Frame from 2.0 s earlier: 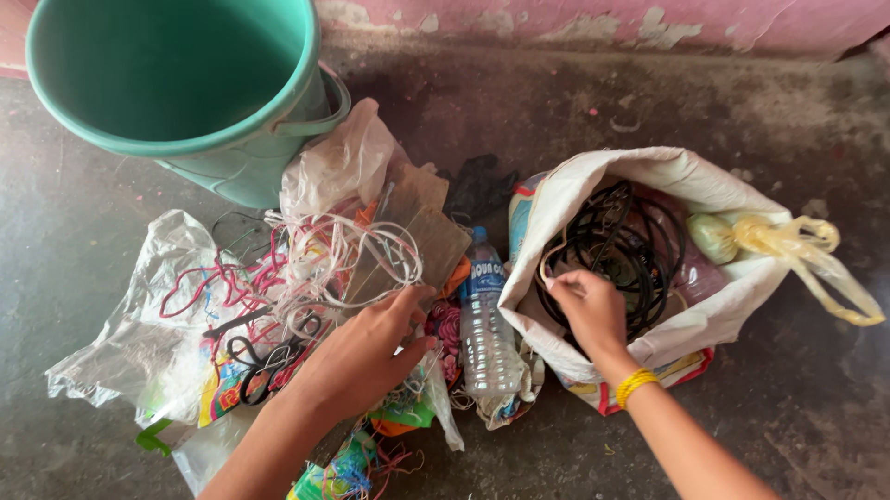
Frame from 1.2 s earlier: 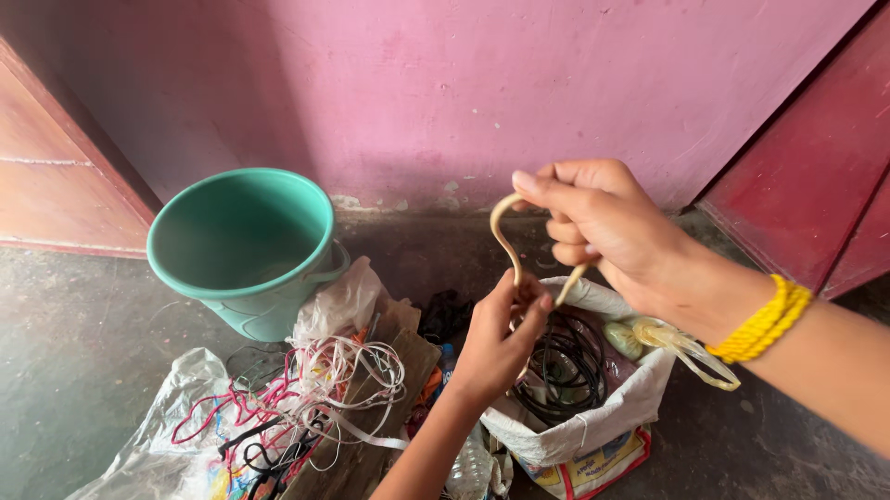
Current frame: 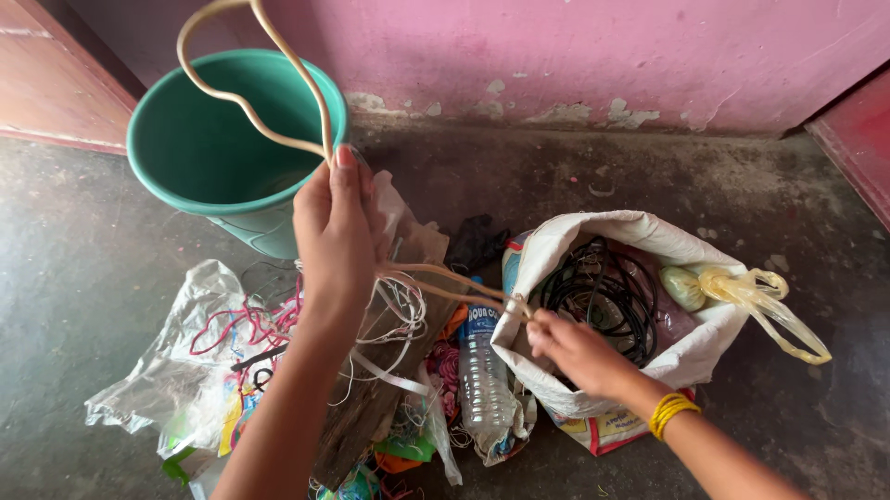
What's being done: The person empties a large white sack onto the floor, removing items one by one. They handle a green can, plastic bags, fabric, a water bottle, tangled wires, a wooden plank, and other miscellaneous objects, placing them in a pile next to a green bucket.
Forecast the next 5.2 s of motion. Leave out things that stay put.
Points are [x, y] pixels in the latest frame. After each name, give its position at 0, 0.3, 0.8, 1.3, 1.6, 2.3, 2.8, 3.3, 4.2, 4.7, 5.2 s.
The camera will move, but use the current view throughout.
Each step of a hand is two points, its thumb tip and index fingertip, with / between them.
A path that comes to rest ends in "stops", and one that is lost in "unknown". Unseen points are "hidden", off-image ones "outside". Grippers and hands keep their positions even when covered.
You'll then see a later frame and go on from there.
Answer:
beige cable: [320, 153] [515, 184] [380, 180] [354, 306] [338, 327] stops
dark grey cable: [601, 294] [601, 294] [601, 294] [601, 294] [601, 294] [605, 302] [667, 275] [502, 315] [475, 374] [450, 381] [470, 369]
black cable with pink plug: [595, 308] [595, 308] [595, 308] [595, 308] [595, 308] [595, 308] [595, 308] [557, 331] [635, 321] [570, 323] [570, 323]
white string: hidden hidden hidden hidden hidden hidden hidden hidden [440, 378] [440, 378] [487, 344]
left hand: [338, 146]/[363, 193] [558, 325]/[513, 221] [343, 170]/[325, 169] [385, 366]/[373, 328] [439, 351]/[429, 321] [502, 352]/[499, 304] [636, 264]/[631, 248] [481, 42]/[497, 93] [466, 294]/[456, 289] [471, 266]/[475, 251] [461, 333]/[452, 296]
right hand: [533, 330]/[537, 346] [574, 203]/[560, 240] [633, 252]/[604, 250] [580, 361]/[577, 354] [576, 374]/[575, 363] [639, 289]/[640, 295] [713, 229]/[714, 239] [546, 349]/[559, 290] [651, 344]/[650, 317] [494, 364]/[482, 343] [497, 339]/[488, 335]

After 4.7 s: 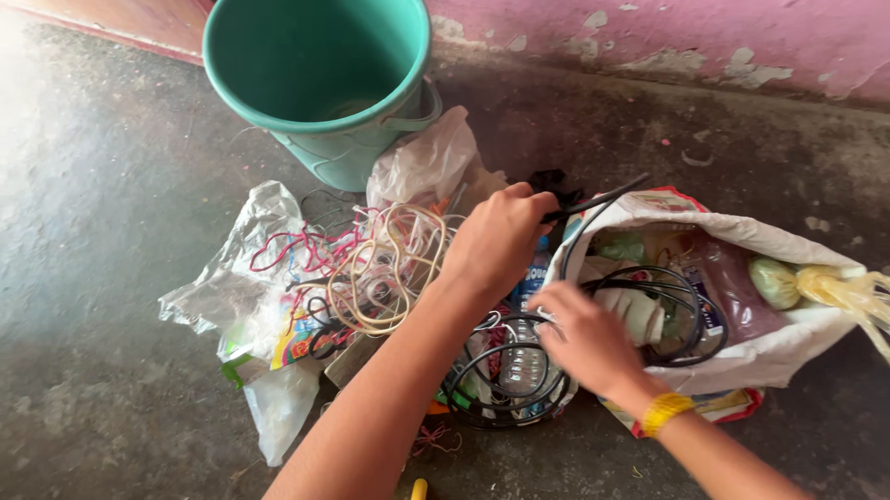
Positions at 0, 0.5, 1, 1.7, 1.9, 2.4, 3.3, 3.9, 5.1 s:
dark grey cable: [508, 347] [530, 338] [552, 277] [465, 312] [515, 321] [537, 329] [517, 330] [531, 315] [399, 101]
white string: [489, 340] [546, 313] [623, 281] [759, 303] [730, 296] [725, 244] [732, 273] hidden [723, 292]
left hand: [546, 226]/[553, 210] [520, 297]/[516, 256] [529, 306]/[517, 299] [433, 263]/[410, 255] [541, 292]/[526, 250] [573, 221]/[558, 235] [562, 262]/[566, 241] [514, 254]/[500, 213] outside
right hand: [545, 334]/[536, 310] [554, 309]/[543, 303] [649, 280]/[636, 270] outside [859, 254]/outside [832, 225]/[821, 229] [766, 282]/[787, 266] [638, 282]/[640, 295] [577, 43]/[531, 73]

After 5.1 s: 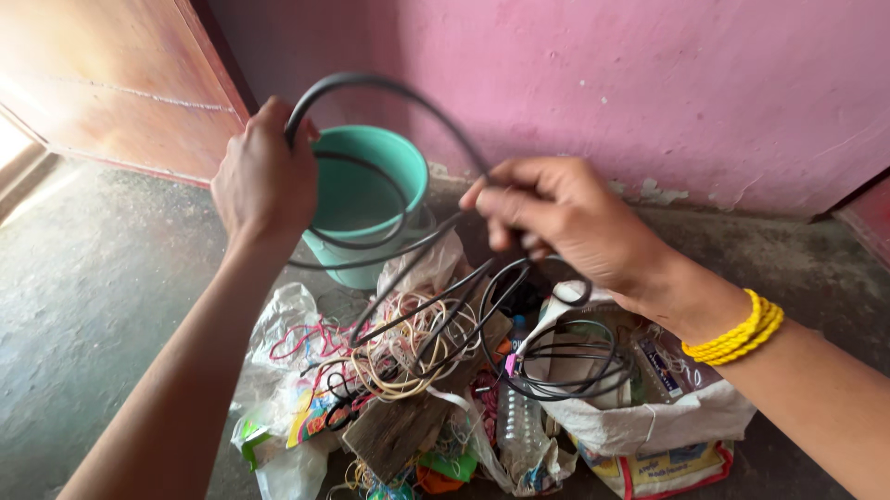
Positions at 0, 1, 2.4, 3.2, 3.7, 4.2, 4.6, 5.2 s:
dark grey cable: [403, 222] [356, 342] [343, 321] stops
black cable with pink plug: [567, 361] [547, 393] [440, 374] [295, 357] [321, 355] stops
small grey-white cord bundle: hidden hidden hidden hidden hidden hidden [623, 370] [532, 356]
large white sack: [640, 396] [640, 396] [640, 396] [622, 369] [616, 367] [628, 373] stops
left hand: [303, 123]/[300, 135] [428, 346]/[418, 328] [389, 366]/[389, 370] [384, 352]/[358, 307] [474, 339]/[481, 330] [422, 386]/[423, 329] [462, 382]/[451, 340] [537, 387]/[525, 329]
right hand: [485, 199]/[470, 209] [537, 444]/[535, 413] [582, 313]/[572, 322] [532, 385]/[518, 384] [554, 340]/[547, 328] [551, 435]/[562, 428] [621, 415]/[624, 387] [556, 317]/[549, 310]

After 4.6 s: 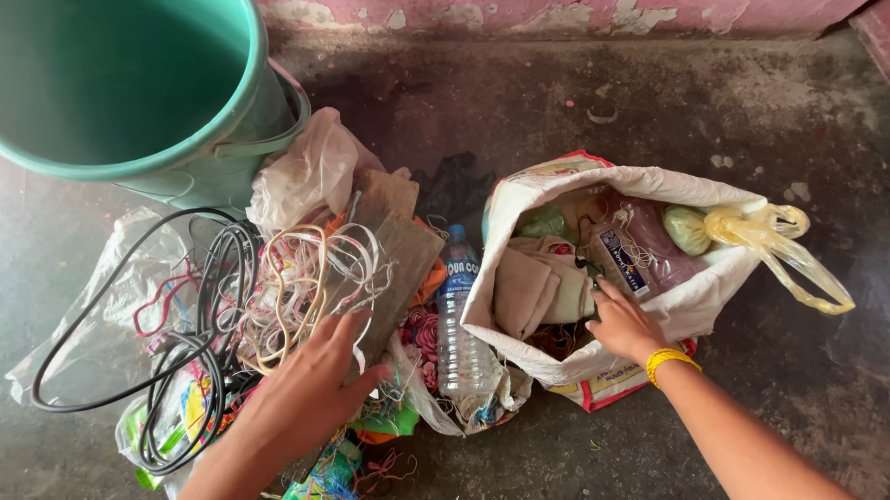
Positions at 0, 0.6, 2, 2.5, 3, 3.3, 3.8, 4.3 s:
white cloth with blue stain: [542, 287] [542, 287] [568, 267] [567, 260] [578, 249] [554, 265] [464, 316] [238, 265]
small grey-white cord bundle: [592, 275] [475, 329] [343, 272] [342, 268] [342, 268] [342, 268] hidden hidden
left hand: [384, 371]/[363, 307] [488, 358]/[464, 278] [384, 306]/[371, 274] [481, 317]/[474, 281] [411, 343]/[407, 314] [423, 355]/[410, 310] [483, 292]/[484, 247] [275, 319]/[273, 247]
right hand: [591, 325]/[593, 290] [505, 262]/[494, 253] [620, 270]/[617, 261] [603, 319]/[597, 291] [543, 291]/[547, 254] [579, 260]/[580, 243] [514, 314]/[507, 301] [542, 407]/[556, 389]

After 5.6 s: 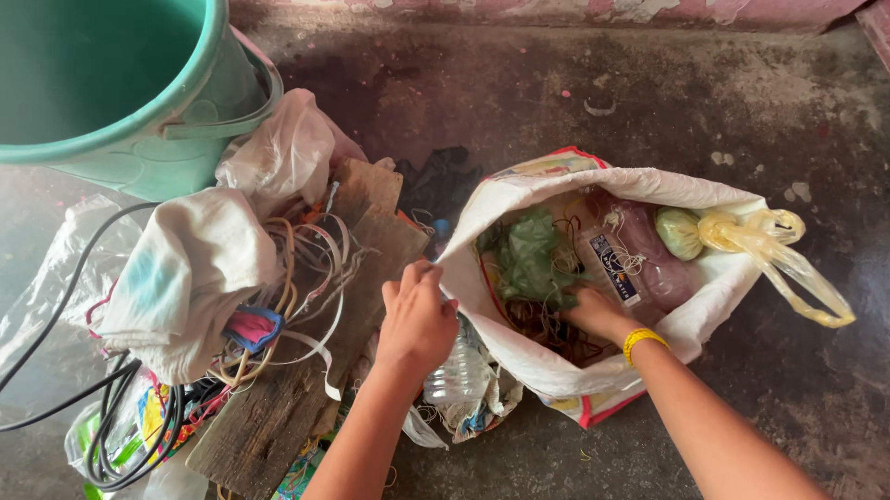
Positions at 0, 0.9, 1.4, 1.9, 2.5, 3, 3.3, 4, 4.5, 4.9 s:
thin beige string tangle: [563, 264] [550, 294] [578, 322] [438, 293] [281, 285] [395, 323] [237, 263] [210, 279] stops
large white sack: [591, 289] [587, 279] [590, 305] [590, 305] [590, 305] [590, 305] [590, 305] [604, 287] [605, 324] [622, 300]
left hand: [453, 308]/[443, 270] [484, 378]/[493, 353] [578, 320]/[557, 298] [398, 274]/[400, 270] [273, 255]/[270, 224] [421, 309]/[423, 333] [254, 285]/[229, 271] [338, 251]/[278, 199] [494, 338]/[476, 276] [477, 359]/[466, 282]
right hand: [560, 319]/[560, 293] [545, 288]/[551, 277] [596, 343]/[603, 330] [712, 297]/[710, 279] [526, 285]/[497, 257] [401, 354]/[392, 239] [476, 312]/[470, 261] [661, 393]/[622, 367] [639, 439]/[659, 439] [557, 363]/[547, 342]

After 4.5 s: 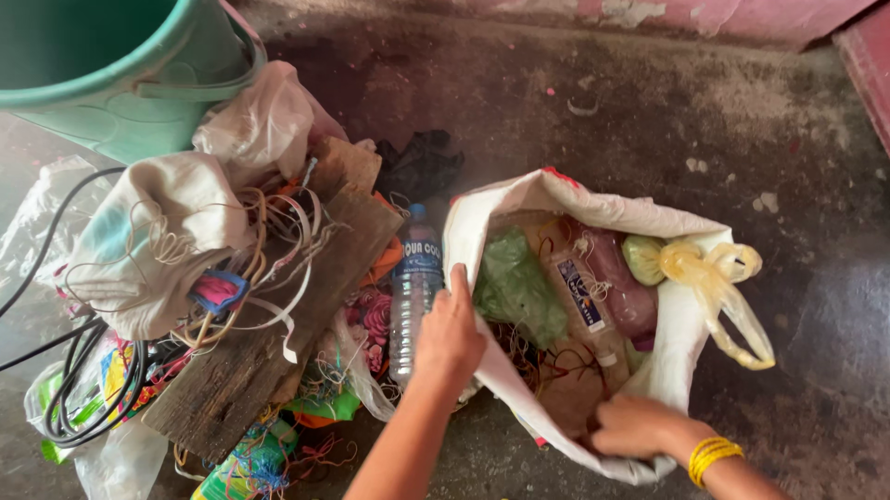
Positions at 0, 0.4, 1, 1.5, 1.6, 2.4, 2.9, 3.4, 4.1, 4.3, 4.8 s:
short thin white wire: hidden [526, 349] [520, 278] [319, 232] [338, 207] [338, 207] [338, 207] hidden hidden hidden hidden
large white sack: [577, 322] [592, 299] [560, 317] [560, 317] [560, 317] [596, 308] [673, 267] [601, 300] [604, 287] [604, 287] [620, 286]
knotted yellow plastic bag: [698, 271] [698, 271] [698, 271] [698, 271] [698, 271] [698, 271] [698, 271] [698, 271] [495, 124] [454, 142] [490, 174]
left hand: [466, 328]/[454, 265] [445, 347]/[440, 269] [518, 334]/[507, 263] [335, 255]/[303, 262] [349, 275]/[320, 280] [525, 256]/[523, 185] [642, 166]/[642, 97] [521, 301]/[524, 262] [466, 113]/[471, 91] [434, 155]/[435, 115] [479, 195]/[468, 162]
right hand: [601, 438]/[620, 439] [528, 358]/[521, 337] [544, 277]/[526, 274] [574, 299]/[561, 281] [599, 306]/[598, 281] [702, 353]/[704, 322] [813, 327]/[806, 293] [797, 279]/[785, 272] [614, 280]/[609, 262] [560, 337]/[562, 308] [573, 403]/[554, 383]

